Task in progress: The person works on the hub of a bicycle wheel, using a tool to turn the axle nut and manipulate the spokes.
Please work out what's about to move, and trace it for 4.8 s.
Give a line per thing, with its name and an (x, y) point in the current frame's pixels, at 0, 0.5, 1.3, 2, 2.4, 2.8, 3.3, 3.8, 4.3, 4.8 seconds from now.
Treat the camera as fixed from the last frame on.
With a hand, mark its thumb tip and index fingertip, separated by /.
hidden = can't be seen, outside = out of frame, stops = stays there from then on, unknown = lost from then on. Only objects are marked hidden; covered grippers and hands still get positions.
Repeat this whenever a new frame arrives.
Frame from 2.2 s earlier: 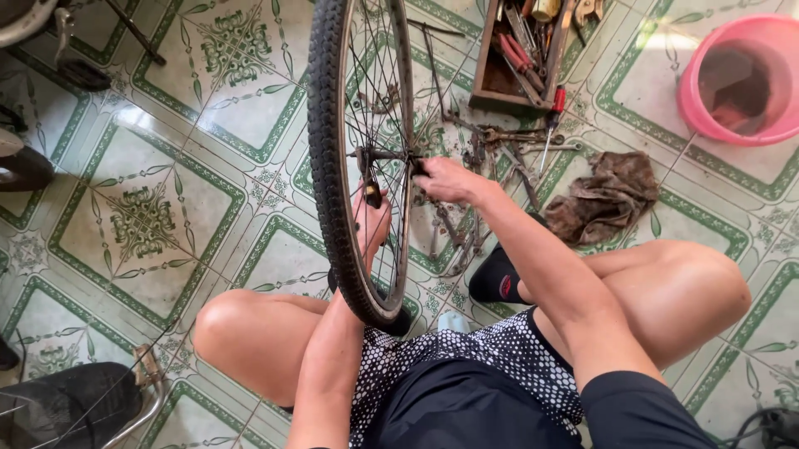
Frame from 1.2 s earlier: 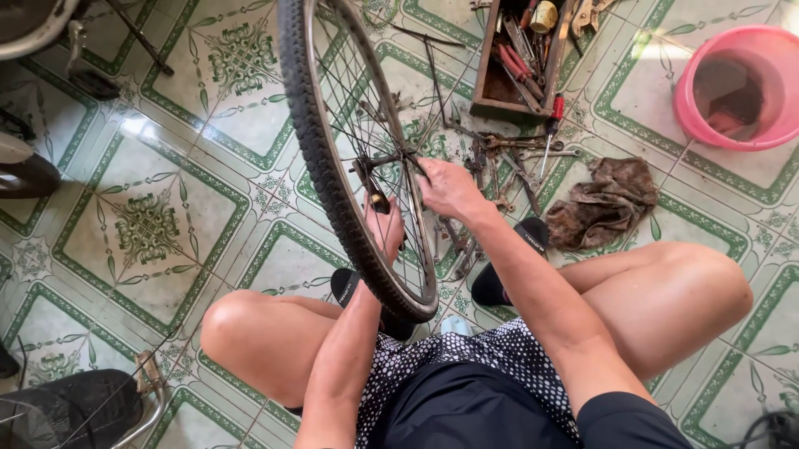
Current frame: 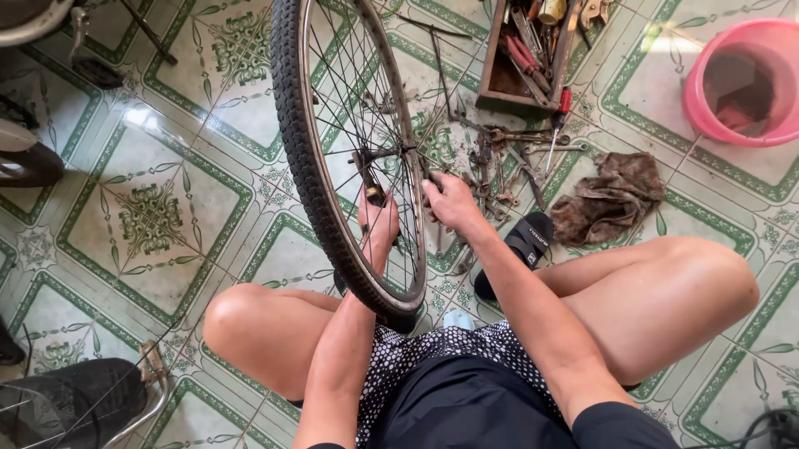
bicycle wheel with black tire: (355, 152) (356, 154) (353, 154) (346, 148) (346, 151) (345, 146) (348, 148) (352, 150) (344, 150) (337, 147)
small dark spanner: (429, 178) (421, 182) (446, 183) (415, 145) (418, 165) (416, 159) (421, 175) (421, 183) (424, 145) (406, 140)
right hand: (423, 180)/(421, 183) (411, 165)/(411, 179) (442, 185)/(444, 185) (425, 150)/(416, 139) (413, 168)/(410, 166) (411, 171)/(409, 169) (409, 163)/(409, 176) (410, 167)/(408, 180) (428, 155)/(422, 144) (417, 142)/(403, 128)

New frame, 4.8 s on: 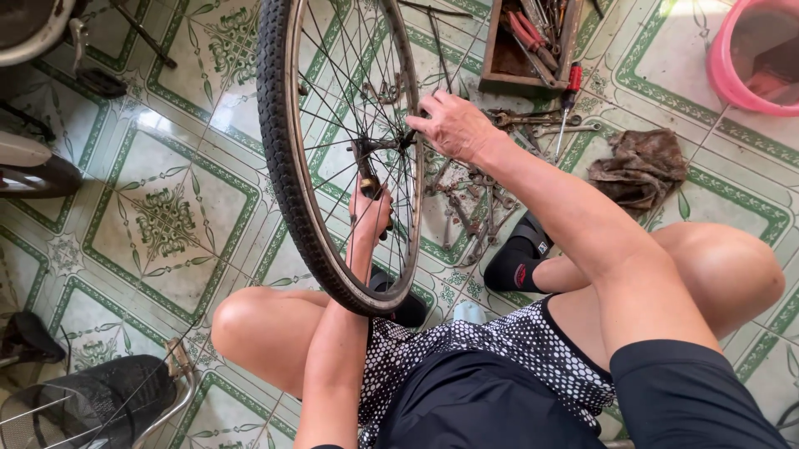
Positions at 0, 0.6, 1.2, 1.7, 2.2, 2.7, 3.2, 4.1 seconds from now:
bicycle wheel with black tire: (345, 142) (345, 139) (354, 144) (364, 145) (361, 139) stops
small dark spanner: (413, 131) (420, 147) (422, 158) (426, 176) (429, 159) (426, 133) (420, 128) (430, 148)
right hand: (425, 133)/(410, 118) (414, 152)/(412, 148) (416, 165)/(422, 174) (414, 157)/(417, 170) (422, 170)/(424, 174) (438, 135)/(427, 121) (433, 125)/(418, 113) (424, 158)/(420, 154)

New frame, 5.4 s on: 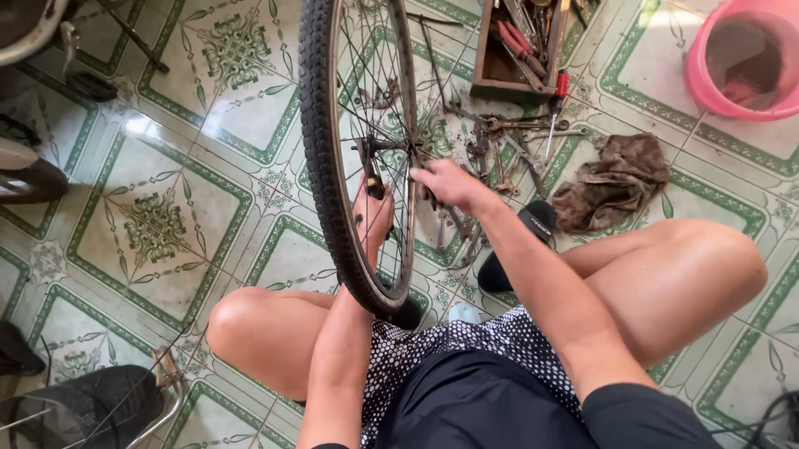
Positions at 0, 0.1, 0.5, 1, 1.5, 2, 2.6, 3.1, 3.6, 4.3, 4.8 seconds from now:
bicycle wheel with black tire: (362, 145) (364, 147) (356, 147) (352, 145) (340, 143) (334, 141) (349, 134) (349, 134) (343, 133) (343, 137) (346, 139)
adjustable wrench with black and yellow handle: (373, 183) (376, 187) (370, 187) (369, 185) (357, 189) (351, 180) (362, 174) stops
small dark spanner: (423, 178) (424, 184) (442, 171) (424, 132) (399, 145) (401, 156) (411, 163) (411, 160) (426, 121) (406, 117) (410, 142)
left hand: (388, 187)/(376, 174) (390, 188)/(380, 178) (388, 191)/(382, 185) (388, 192)/(379, 181) (375, 198)/(371, 196) (374, 186)/(365, 176) (378, 176)/(370, 168) (382, 181)/(369, 164) (380, 179)/(373, 171) (380, 185)/(372, 175) (382, 186)/(375, 177)
right hand: (410, 175)/(417, 191) (407, 178)/(414, 194) (438, 179)/(434, 173) (437, 125)/(430, 115) (419, 149)/(412, 138) (405, 167)/(402, 151) (404, 164)/(412, 174) (405, 171)/(414, 176) (437, 124)/(434, 114) (414, 108)/(418, 106) (414, 148)/(417, 148)

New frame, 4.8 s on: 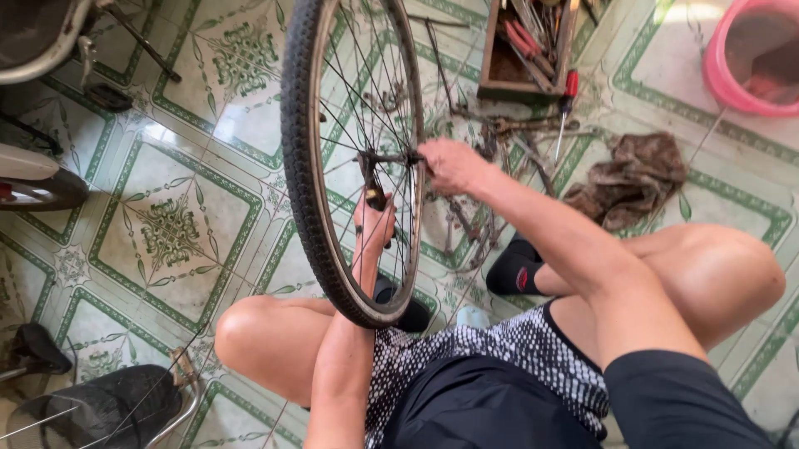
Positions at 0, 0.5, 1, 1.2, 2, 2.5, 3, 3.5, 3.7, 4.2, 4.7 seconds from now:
bicycle wheel with black tire: (357, 156) (355, 156) (359, 155) (359, 151) (368, 151) (357, 158) (342, 160) stops
small dark spanner: (421, 158) (422, 170) (422, 168) (426, 179) (423, 178) (422, 189) (432, 150) (415, 139) (411, 138) (409, 140) (415, 152)
right hand: (424, 164)/(428, 163) (428, 180)/(436, 186) (422, 186)/(430, 192) (416, 185)/(421, 192) (416, 187)/(422, 194) (417, 196)/(424, 201) (444, 157)/(435, 149) (432, 136)/(411, 123) (427, 136)/(413, 125) (421, 131)/(416, 126) (434, 162)/(427, 147)

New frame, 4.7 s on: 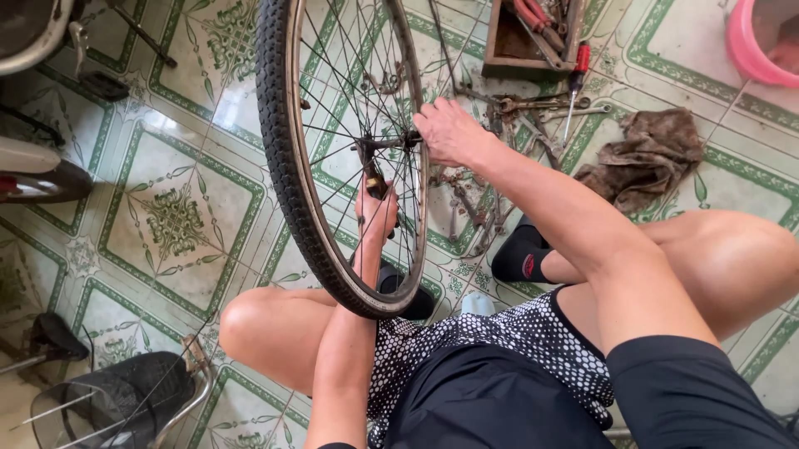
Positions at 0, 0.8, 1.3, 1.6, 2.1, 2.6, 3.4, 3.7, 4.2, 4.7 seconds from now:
bicycle wheel with black tire: (347, 142) (355, 137) (375, 137) (371, 139) (366, 139) (360, 135) (357, 141) stops
adjustable wrench with black and yellow handle: (373, 183) (378, 176) (387, 175) (389, 179) (386, 182) stops
small dark spanner: (418, 136) (421, 152) (428, 155) (423, 150) (422, 165) (449, 157) (457, 144) (447, 151) (427, 129) (427, 142)
right hand: (437, 146)/(430, 130) (430, 172)/(436, 174) (427, 165)/(436, 157) (422, 163)/(429, 147) (421, 173)/(427, 161) (447, 168)/(447, 161) (449, 152)/(447, 144) (443, 161)/(442, 150) (437, 131)/(427, 119) (428, 154)/(427, 149)

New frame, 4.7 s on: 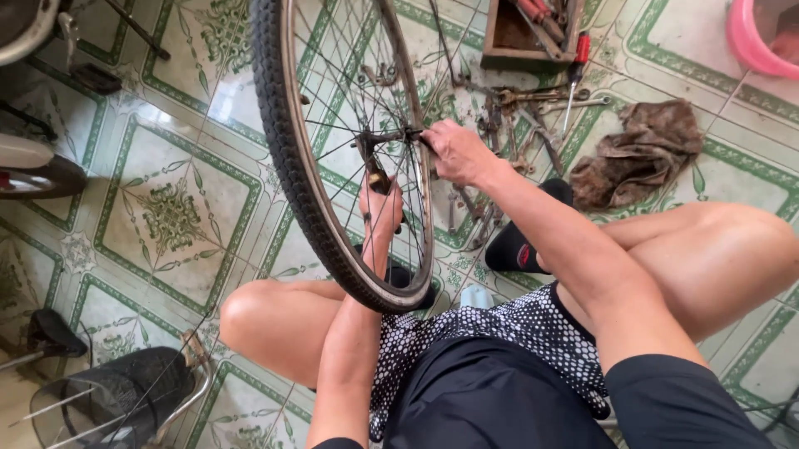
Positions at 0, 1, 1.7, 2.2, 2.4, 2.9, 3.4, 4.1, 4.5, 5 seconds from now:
bicycle wheel with black tire: (348, 137) (358, 142) (365, 139) (355, 140) (353, 138) (351, 137) (358, 138) (363, 140) (351, 137) (342, 139)
small dark spanner: (423, 140) (426, 170) (430, 185) (438, 130) (429, 123) (427, 151) (427, 158) (433, 178) (431, 132) (415, 124)
right hand: (425, 152)/(423, 147) (413, 158)/(416, 169) (418, 175)/(420, 182) (443, 139)/(442, 131) (438, 127)/(431, 119) (423, 153)/(421, 151) (425, 164)/(426, 165) (426, 179)/(427, 183) (440, 138)/(436, 126) (434, 125)/(417, 111)

